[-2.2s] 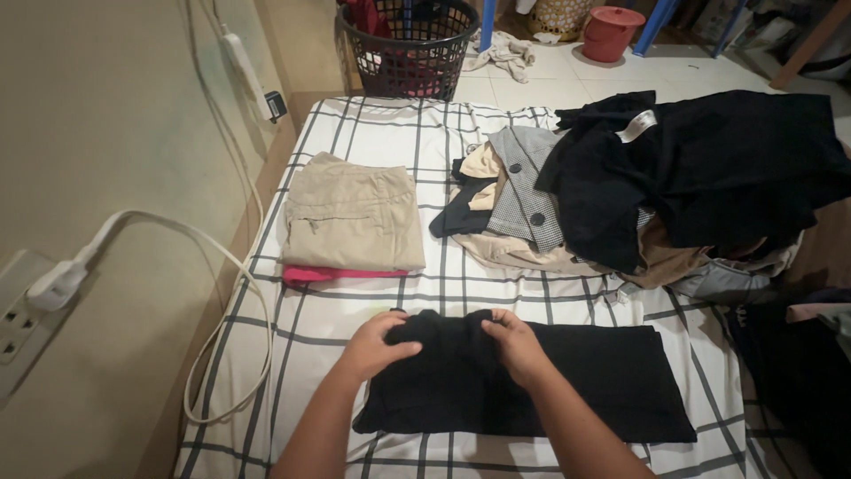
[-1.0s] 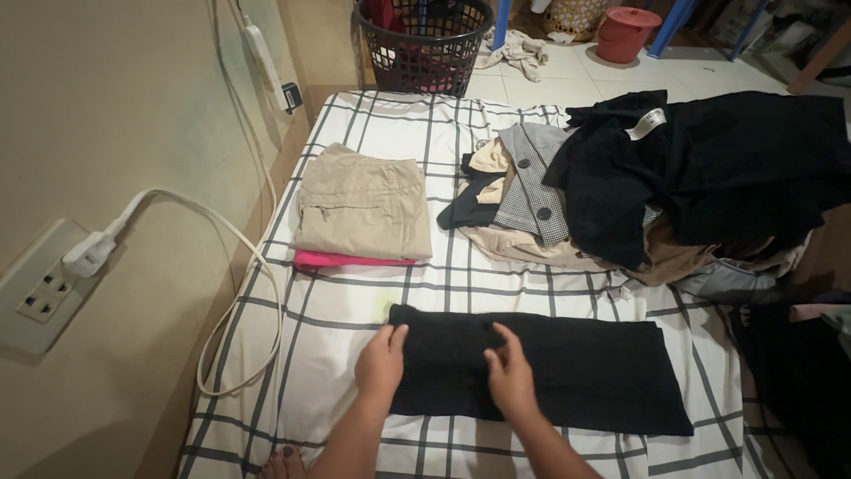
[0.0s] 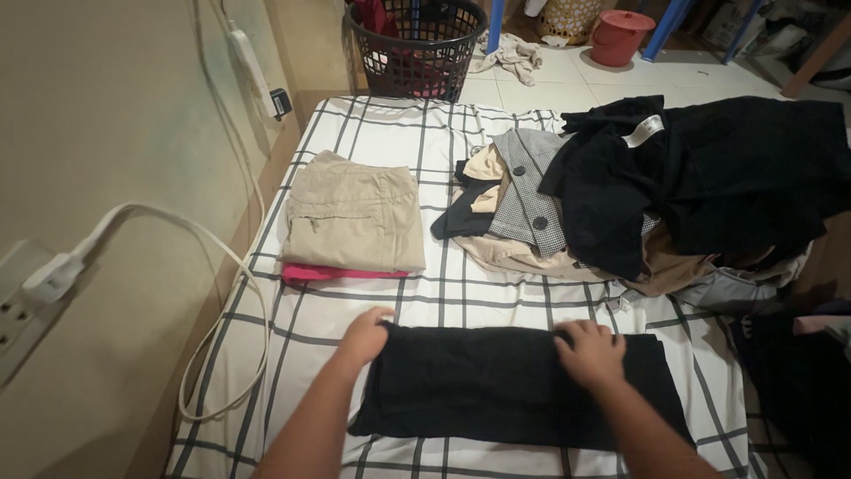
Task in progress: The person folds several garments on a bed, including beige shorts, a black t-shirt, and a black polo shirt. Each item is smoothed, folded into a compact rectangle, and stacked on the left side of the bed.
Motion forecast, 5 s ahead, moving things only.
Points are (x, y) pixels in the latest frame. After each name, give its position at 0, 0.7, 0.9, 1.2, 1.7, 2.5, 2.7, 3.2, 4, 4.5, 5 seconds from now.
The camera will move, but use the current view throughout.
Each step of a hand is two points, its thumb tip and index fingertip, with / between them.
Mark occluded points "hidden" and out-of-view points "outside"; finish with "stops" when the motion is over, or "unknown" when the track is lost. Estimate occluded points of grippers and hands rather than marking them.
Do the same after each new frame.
black t-shirt with tiny white logo: (519, 386) (526, 366) (526, 353) (533, 354) (533, 354) (526, 352) (523, 355) (522, 351) (512, 354) (527, 354) (481, 340)
left hand: (385, 327)/(396, 314) (376, 295)/(381, 290) (371, 280)/(372, 267) (453, 314)/(454, 288) (430, 320)/(413, 292) (411, 294)/(382, 276) (413, 290)/(395, 278) (479, 309)/(459, 288) (570, 361)/(557, 320) (487, 314)/(479, 300) (424, 279)/(454, 291)
right hand: (558, 342)/(563, 326) (648, 333)/(646, 324) (637, 315)/(649, 288) (489, 324)/(482, 295) (481, 341)/(497, 308) (657, 334)/(668, 321) (646, 325)/(651, 315) (645, 325)/(652, 311) (651, 354)/(676, 365) (655, 354)/(661, 349) (439, 325)/(450, 299)

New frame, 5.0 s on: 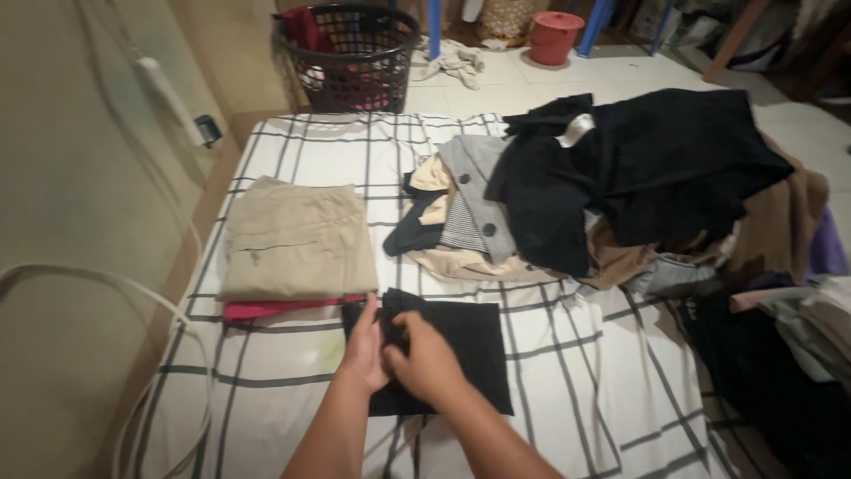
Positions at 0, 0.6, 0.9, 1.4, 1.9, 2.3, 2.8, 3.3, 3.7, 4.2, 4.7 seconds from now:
black t-shirt with tiny white logo: (439, 357) (412, 355) (409, 355) (412, 358) (414, 360) (414, 360) (414, 360) (418, 360) (406, 327) (439, 353) (439, 345)
left hand: (375, 300)/(409, 307) (365, 342)/(366, 315) (351, 343)/(338, 311) (363, 362)/(334, 329) (415, 350)/(413, 318) (376, 331)/(346, 310) (396, 334)/(381, 310) (381, 342)/(382, 328) (403, 352)/(426, 358) (359, 337)/(359, 328) (459, 347)/(450, 317)
right hand: (392, 349)/(402, 319) (445, 343)/(447, 322) (434, 349)/(439, 321) (475, 332)/(488, 320) (429, 348)/(427, 319) (453, 332)/(470, 306) (431, 333)/(432, 306) (470, 344)/(487, 336) (451, 335)/(453, 318) (526, 375)/(514, 372) (452, 356)/(457, 321)

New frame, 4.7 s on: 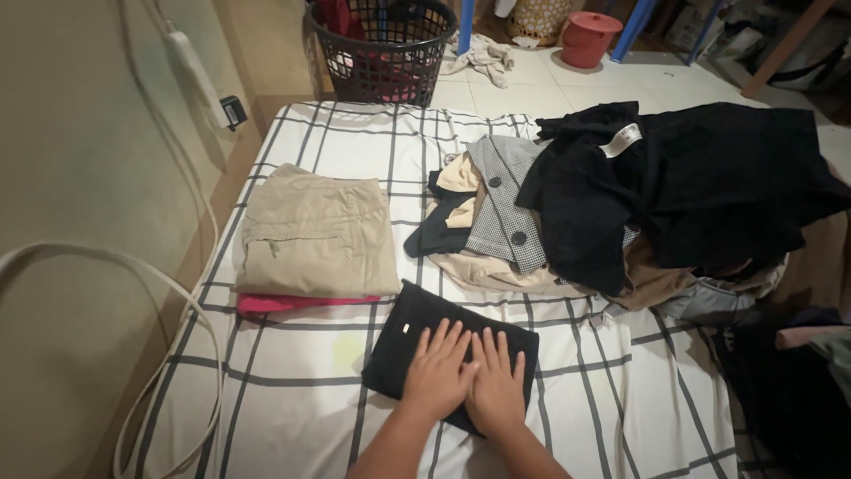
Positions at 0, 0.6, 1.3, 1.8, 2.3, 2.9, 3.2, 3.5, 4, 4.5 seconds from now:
black t-shirt with tiny white logo: (455, 357) (462, 369) (366, 263) (332, 242) (319, 243) stops
black polo shirt with long white care label: (582, 208) (582, 208) (582, 208) (582, 208) (582, 208) (582, 208) (582, 208) (582, 208) (581, 208) (491, 297)
left hand: (477, 362)/(469, 329) (415, 344)/(391, 327) (314, 238)/(300, 225) (284, 254)/(266, 239) (281, 201)/(264, 172) (314, 237)/(286, 216) (335, 219)/(313, 194) (452, 219)/(435, 188) (522, 212)/(524, 228) (473, 272)/(483, 277)
right hand: (468, 369)/(475, 332) (518, 375)/(537, 372) (425, 278)/(427, 267) (387, 234)/(396, 228) (355, 224)/(366, 199) (327, 245)/(344, 217) (424, 242)/(437, 216) (567, 227)/(601, 187) (536, 244)/(535, 241) (532, 276)/(541, 264)

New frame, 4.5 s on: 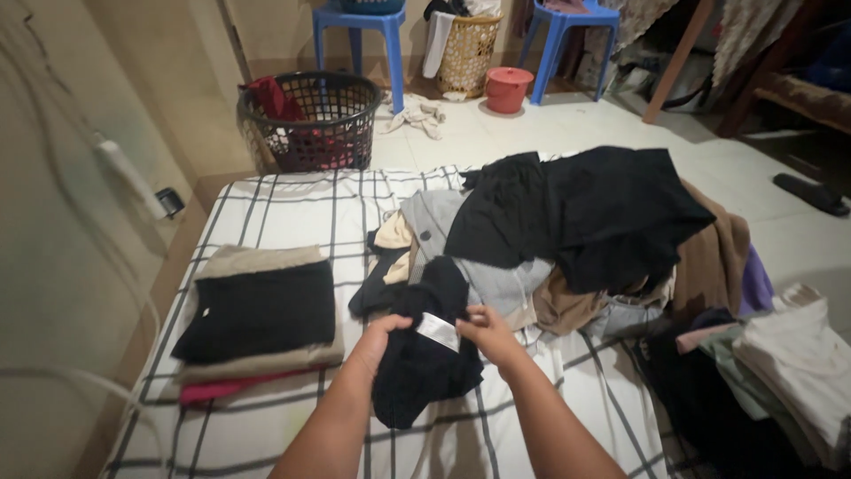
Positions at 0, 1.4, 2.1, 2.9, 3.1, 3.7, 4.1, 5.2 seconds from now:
black polo shirt with long white care label: (425, 346) (423, 420) (393, 383) (458, 292) (379, 360) (406, 413) (484, 357) (460, 402)
left hand: (404, 324)/(417, 327) (449, 374)/(402, 295) (354, 321)/(286, 278) (355, 223)/(347, 207) (350, 308)/(342, 297) (358, 410)/(365, 412) (367, 338)/(365, 317) (331, 371)/(333, 372)
right hand: (457, 320)/(465, 307) (489, 296)/(499, 268) (456, 341)/(456, 337) (606, 259)/(593, 227) (400, 386)/(379, 367) (471, 384)/(497, 370) (643, 333)/(637, 333) (582, 354)/(563, 360)

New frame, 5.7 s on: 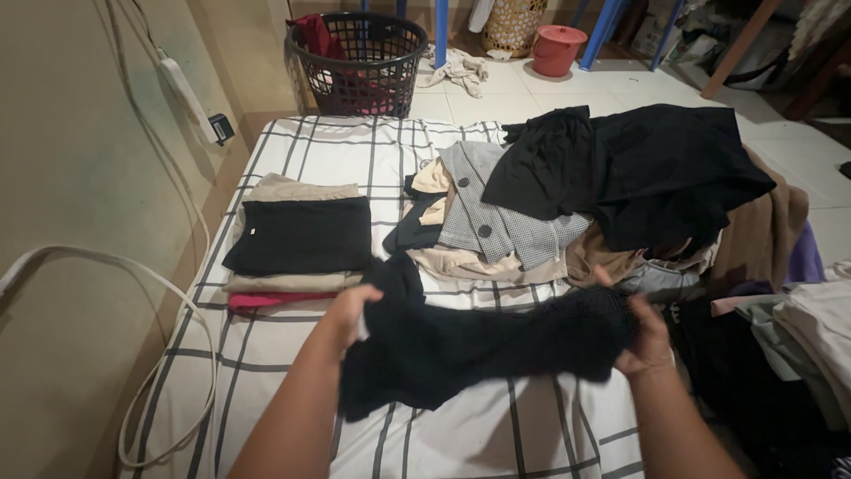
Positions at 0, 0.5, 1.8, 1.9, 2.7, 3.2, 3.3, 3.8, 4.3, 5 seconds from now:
black polo shirt with long white care label: (481, 343) (485, 333) (462, 337) (465, 337) (465, 345) (468, 357) (466, 357) (467, 349) (469, 359) (466, 361)
left hand: (376, 293)/(390, 296) (364, 263)/(373, 267) (331, 357)/(329, 356) (331, 355)/(329, 354) (319, 377)/(314, 373) (312, 406)/(307, 398) (318, 400)/(312, 391) (317, 387)/(312, 378) (340, 360)/(327, 351) (338, 355)/(312, 346)
right hand: (621, 295)/(581, 286) (641, 278)/(633, 239) (606, 371)/(610, 370) (598, 368)/(605, 373) (615, 402)/(625, 405) (626, 421)/(637, 428) (627, 417)/(637, 423) (617, 398)/(629, 403) (611, 377)/(618, 350) (591, 367)/(616, 367)

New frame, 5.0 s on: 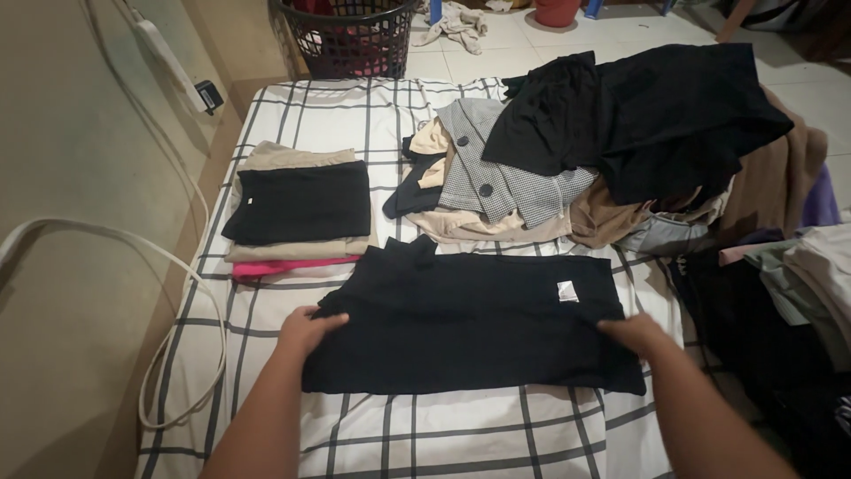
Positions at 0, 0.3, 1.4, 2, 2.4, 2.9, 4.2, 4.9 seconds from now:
black polo shirt with long white care label: (472, 323) (471, 321) (484, 329) (487, 333) (491, 332) (483, 333) (478, 323) (473, 327)
left hand: (344, 320)/(318, 313) (346, 347)/(321, 332) (356, 300)/(350, 289) (362, 309)/(361, 290) (355, 314)/(357, 306) (357, 339)/(350, 304) (355, 260)/(348, 263) (345, 270)/(338, 260)
right hand: (598, 327)/(622, 327) (603, 364)/(621, 365) (504, 304)/(504, 296) (412, 303)/(424, 295) (435, 310)/(432, 302) (433, 331)/(439, 313) (432, 268)/(442, 246) (510, 261)/(511, 252)

